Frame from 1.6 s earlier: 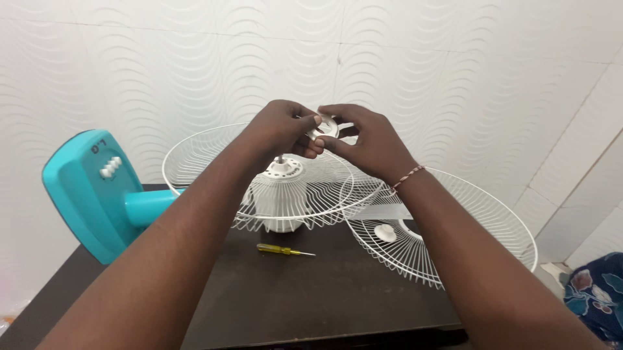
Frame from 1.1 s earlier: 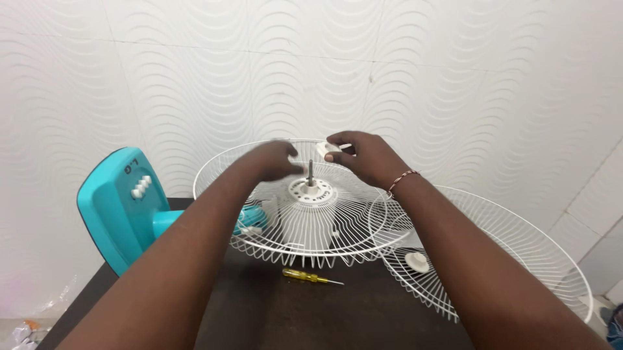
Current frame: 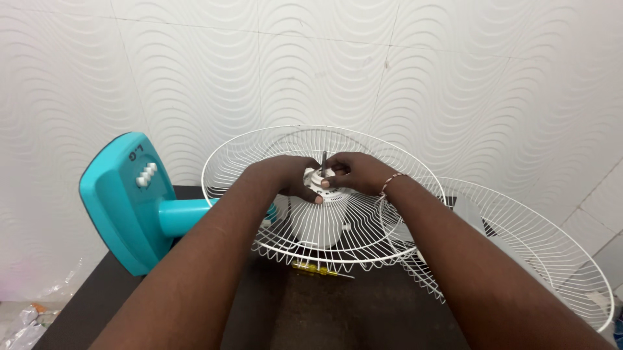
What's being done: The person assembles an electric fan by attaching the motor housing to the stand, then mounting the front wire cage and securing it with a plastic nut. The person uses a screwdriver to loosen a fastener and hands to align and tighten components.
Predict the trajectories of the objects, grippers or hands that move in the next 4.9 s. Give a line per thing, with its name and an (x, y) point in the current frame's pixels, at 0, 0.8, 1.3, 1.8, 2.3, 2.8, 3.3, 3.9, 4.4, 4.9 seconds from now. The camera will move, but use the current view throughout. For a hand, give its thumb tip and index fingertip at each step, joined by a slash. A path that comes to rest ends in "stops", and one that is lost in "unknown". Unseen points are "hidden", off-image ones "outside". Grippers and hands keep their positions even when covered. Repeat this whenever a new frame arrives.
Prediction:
left hand: (320, 207)/(315, 177) (319, 205)/(319, 168) (320, 205)/(310, 168) (320, 204)/(313, 173) (319, 206)/(306, 170) (321, 205)/(309, 172) (320, 203)/(312, 160) (319, 201)/(319, 170) (320, 204)/(313, 160) (319, 204)/(312, 167)
right hand: (326, 187)/(328, 167) (331, 190)/(340, 178) (329, 182)/(327, 165) (336, 184)/(333, 170) (330, 193)/(342, 173) (330, 185)/(332, 168) (326, 184)/(332, 165) (326, 178)/(328, 167) (325, 183)/(330, 167) (323, 185)/(334, 171)

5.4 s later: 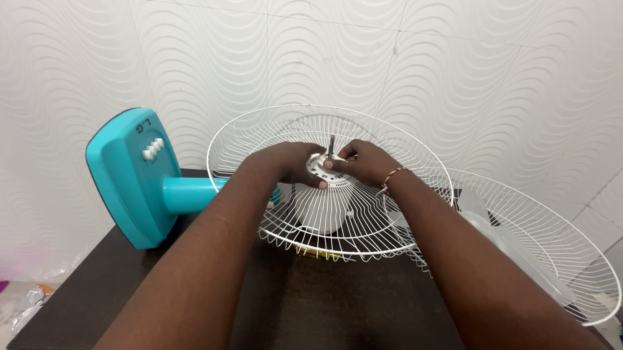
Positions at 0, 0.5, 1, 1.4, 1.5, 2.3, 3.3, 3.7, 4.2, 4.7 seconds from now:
left hand: (325, 192)/(324, 152) (325, 190)/(326, 154) (325, 192)/(323, 153) (325, 192)/(317, 147) (325, 192)/(314, 155) (322, 192)/(313, 154) (321, 192)/(309, 159) (321, 193)/(315, 154) (322, 191)/(313, 157) (321, 192)/(313, 151)
right hand: (326, 167)/(343, 164) (329, 168)/(335, 157) (324, 170)/(335, 153) (324, 172)/(346, 164) (324, 174)/(350, 167) (337, 173)/(345, 169) (329, 175)/(345, 163) (337, 172)/(339, 160) (338, 171)/(333, 153) (339, 169)/(335, 157)

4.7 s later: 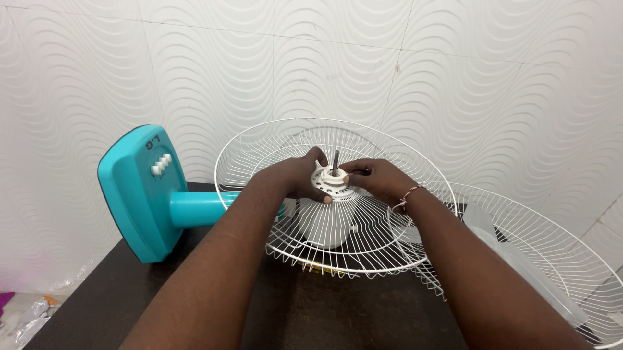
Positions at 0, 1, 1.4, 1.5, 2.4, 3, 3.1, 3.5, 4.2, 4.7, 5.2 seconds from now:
left hand: (328, 206)/(320, 166) (329, 207)/(317, 175) (329, 206)/(316, 171) (329, 208)/(318, 180) (330, 207)/(325, 159) (328, 207)/(319, 169) (329, 207)/(323, 159) (329, 207)/(321, 167) (330, 207)/(318, 176) (328, 207)/(319, 172) (329, 207)/(315, 179)
right hand: (345, 184)/(342, 172) (345, 183)/(344, 165) (343, 195)/(351, 177) (343, 195)/(350, 177) (345, 195)/(352, 177) (344, 195)/(349, 177) (343, 195)/(350, 179) (345, 195)/(347, 174) (342, 197)/(344, 174) (341, 194)/(347, 178) (342, 195)/(350, 183)

